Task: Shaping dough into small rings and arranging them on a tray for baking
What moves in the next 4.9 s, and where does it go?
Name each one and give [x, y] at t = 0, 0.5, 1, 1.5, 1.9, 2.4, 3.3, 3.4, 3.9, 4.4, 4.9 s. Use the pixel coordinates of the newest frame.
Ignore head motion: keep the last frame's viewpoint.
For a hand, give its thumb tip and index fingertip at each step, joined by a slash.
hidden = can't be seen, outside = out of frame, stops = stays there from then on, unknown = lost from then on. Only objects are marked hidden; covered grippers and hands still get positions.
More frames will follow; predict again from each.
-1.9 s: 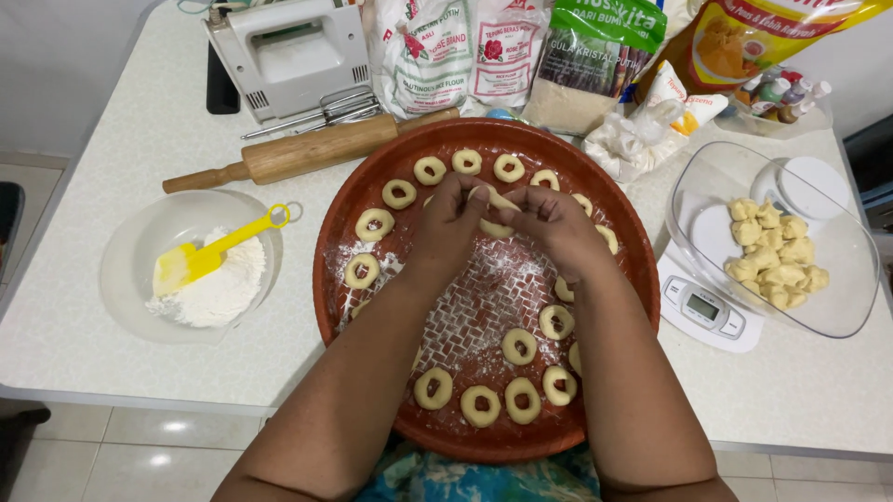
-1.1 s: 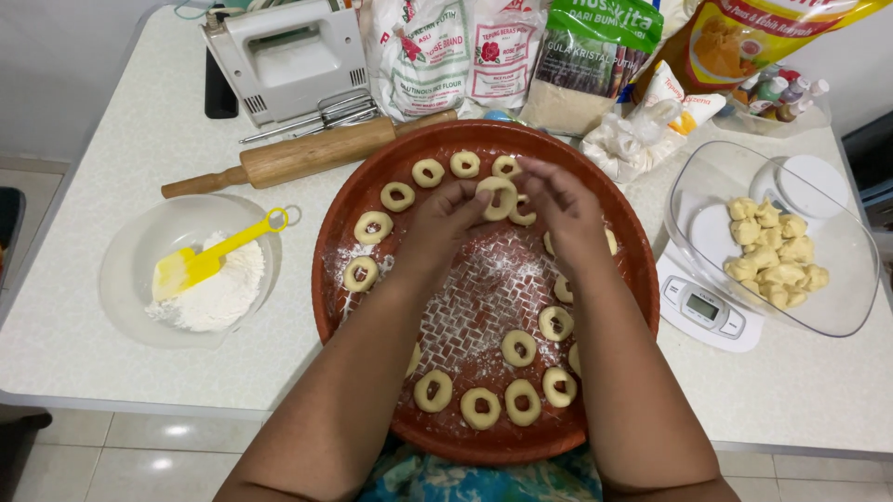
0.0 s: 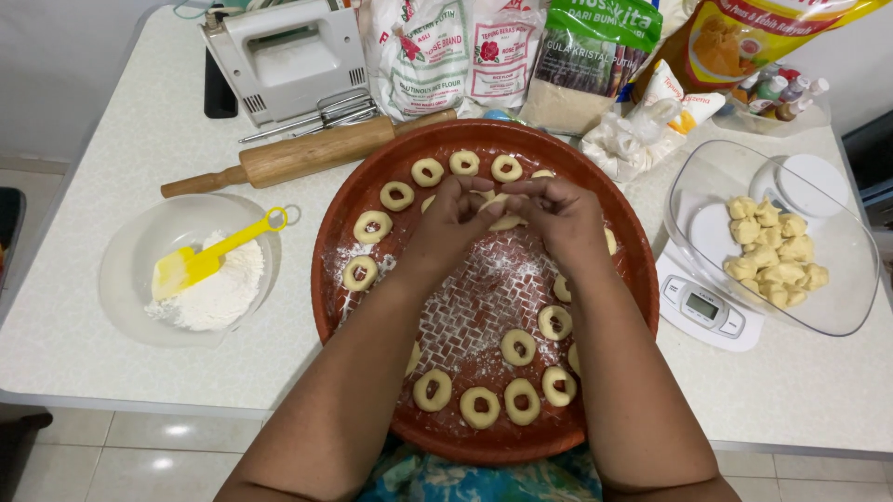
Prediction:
pale dough ring: [500, 208] [498, 212] [506, 213] [505, 213] [498, 208] [497, 207] [495, 213] [494, 213] [507, 203] [458, 235] [409, 254]
left hand: [500, 210]/[490, 185] [503, 218]/[497, 190] [501, 204]/[499, 188] [490, 207]/[492, 184] [482, 188]/[485, 186] [485, 196]/[487, 183] [501, 230]/[494, 187] [500, 228]/[491, 185] [498, 199]/[475, 167] [367, 155]/[343, 131] [333, 165]/[304, 140]
right hand: [499, 199]/[502, 181] [515, 193]/[507, 175] [503, 210]/[503, 196] [505, 204]/[503, 207] [493, 219]/[494, 204] [507, 203]/[503, 175] [496, 204]/[492, 181] [500, 205]/[495, 182] [507, 191]/[506, 168] [451, 222]/[447, 210] [403, 233]/[399, 231]

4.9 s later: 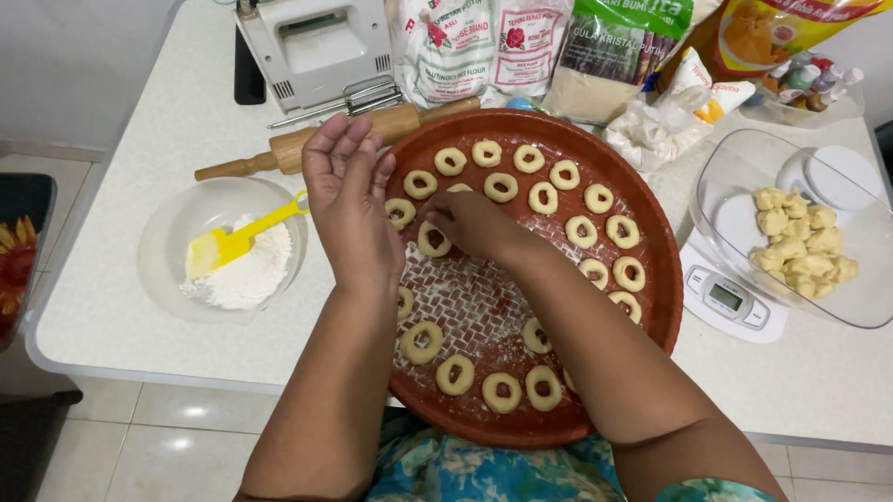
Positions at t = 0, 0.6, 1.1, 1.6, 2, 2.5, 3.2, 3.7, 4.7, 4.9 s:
pale dough piece: [772, 222] [772, 222] [772, 222] [799, 206] [736, 129] [518, 176] [527, 177] [533, 179] [525, 176] [542, 179]
left hand: [368, 145]/[340, 121] [438, 137]/[413, 104] [445, 153]/[428, 135] [446, 156]/[428, 138] [502, 173]/[516, 165] [517, 176]/[517, 151] [514, 188]/[505, 171] [529, 195]/[525, 174] [506, 191]/[512, 172] [529, 197]/[527, 163]
right hand: [428, 218]/[423, 216] [536, 154]/[527, 137] [787, 232]/[780, 213] [797, 204]/[801, 193] [710, 136]/[729, 112] [523, 192]/[544, 136] [528, 188]/[530, 168] [537, 188]/[540, 161] [510, 188]/[517, 165] [532, 184]/[548, 155]

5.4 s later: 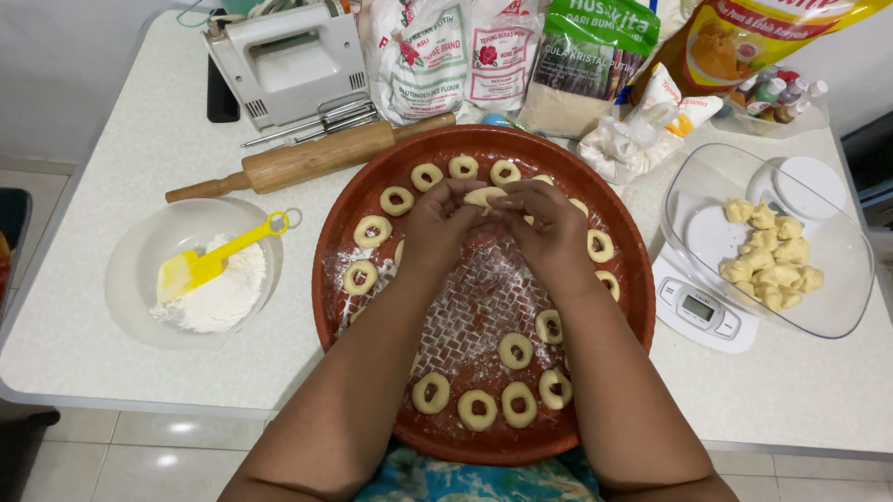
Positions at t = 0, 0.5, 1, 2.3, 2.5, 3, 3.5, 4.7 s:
left hand: [481, 207]/[480, 182] [479, 197]/[477, 179] [487, 201]/[476, 182] [496, 216]/[489, 195] [480, 202]/[478, 181] [494, 212]/[491, 191] [490, 211]/[483, 174] [484, 206]/[488, 186]
right hand: [494, 210]/[495, 201] [489, 219]/[478, 197] [503, 206]/[497, 188] [507, 198]/[512, 187] [483, 222]/[473, 195] [496, 208]/[496, 190] [498, 200]/[504, 177] [489, 211]/[477, 197]

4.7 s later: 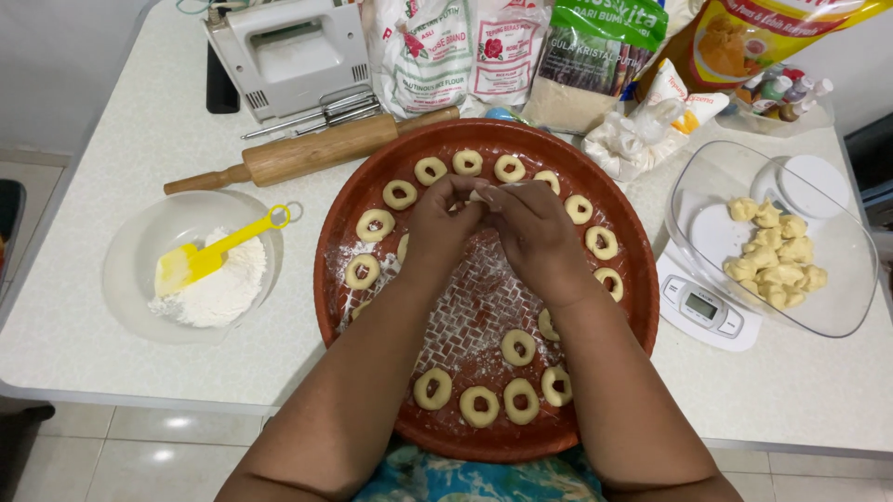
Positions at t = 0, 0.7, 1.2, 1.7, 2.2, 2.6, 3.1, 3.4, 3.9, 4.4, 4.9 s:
pale dough piece: [479, 197] [501, 198] [502, 198] [498, 201] [495, 196] [495, 198] [497, 210] [496, 198] stops
left hand: [486, 201]/[491, 181] [503, 198]/[499, 183] [499, 193]/[501, 174] [491, 188]/[500, 177] [485, 182]/[493, 180] [489, 179]/[504, 173] [488, 185]/[504, 197] [487, 180]/[498, 173] [499, 190]/[499, 169] [505, 192]/[495, 177] [508, 189]/[500, 185]
right hand: [492, 206]/[480, 192] [511, 198]/[509, 191] [511, 190]/[518, 173] [506, 196]/[504, 190] [491, 210]/[501, 178] [520, 188]/[506, 175] [503, 203]/[506, 191] [529, 187]/[514, 178] [500, 198]/[507, 161] [499, 199]/[505, 173] [503, 197]/[502, 180]

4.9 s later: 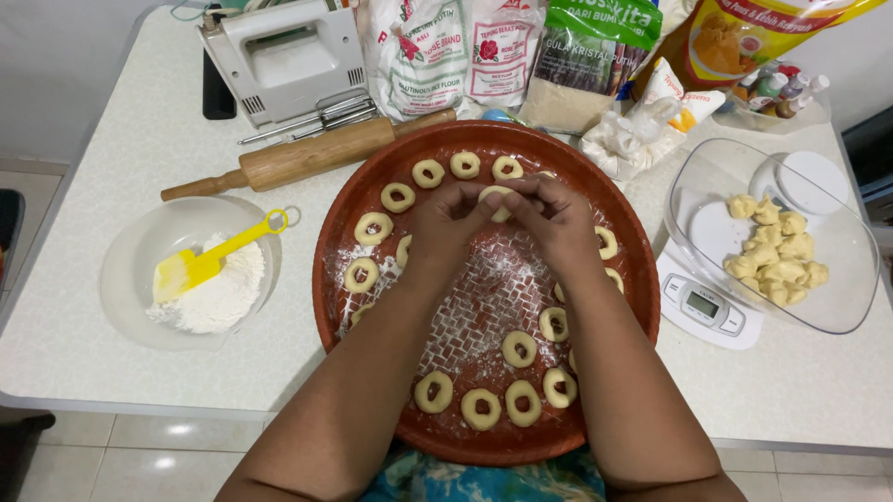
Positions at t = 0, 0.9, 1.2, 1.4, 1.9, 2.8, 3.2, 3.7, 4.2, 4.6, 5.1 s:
pale dough piece: [497, 201] [503, 197] [503, 198] [499, 197] [514, 200] [520, 206] [522, 203] [499, 208] [512, 205] [515, 207] [508, 204]
left hand: [506, 191]/[499, 186] [506, 196]/[502, 189] [514, 203]/[504, 191] [502, 195]/[495, 188] [515, 212]/[513, 203] [515, 212]/[523, 215] [524, 225]/[517, 223] [459, 177]/[493, 168] [479, 184]/[501, 186] [479, 185]/[512, 205] [461, 178]/[498, 170]
right hand: [501, 199]/[500, 182] [494, 209]/[500, 176] [497, 208]/[501, 183] [500, 210]/[506, 193] [518, 203]/[509, 176] [526, 202]/[522, 150] [523, 199]/[529, 145] [494, 217]/[515, 140] [517, 195]/[581, 124] [509, 193]/[587, 117] [500, 218]/[552, 131]

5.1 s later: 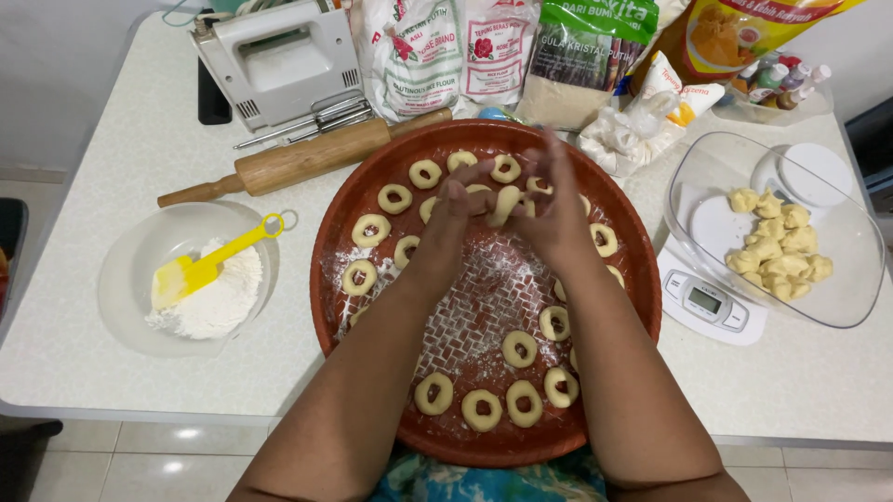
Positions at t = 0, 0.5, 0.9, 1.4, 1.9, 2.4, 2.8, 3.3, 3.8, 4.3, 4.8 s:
left hand: [457, 181]/[494, 171] [470, 182]/[506, 198] [468, 184]/[498, 182] [464, 180]/[509, 207] [478, 185]/[506, 183] [487, 192]/[512, 205] [483, 198]/[505, 203] [469, 178]/[501, 182] [475, 183]/[506, 195] [495, 197]/[516, 200] [483, 193]/[504, 195]
right hand: [498, 220]/[548, 131] [506, 194]/[596, 120] [504, 196]/[584, 114] [500, 220]/[546, 133] [518, 204]/[573, 125] [517, 192]/[610, 119] [513, 185]/[618, 118] [485, 221]/[548, 120] [504, 213]/[544, 135] [517, 193]/[598, 123] [489, 211]/[565, 120]

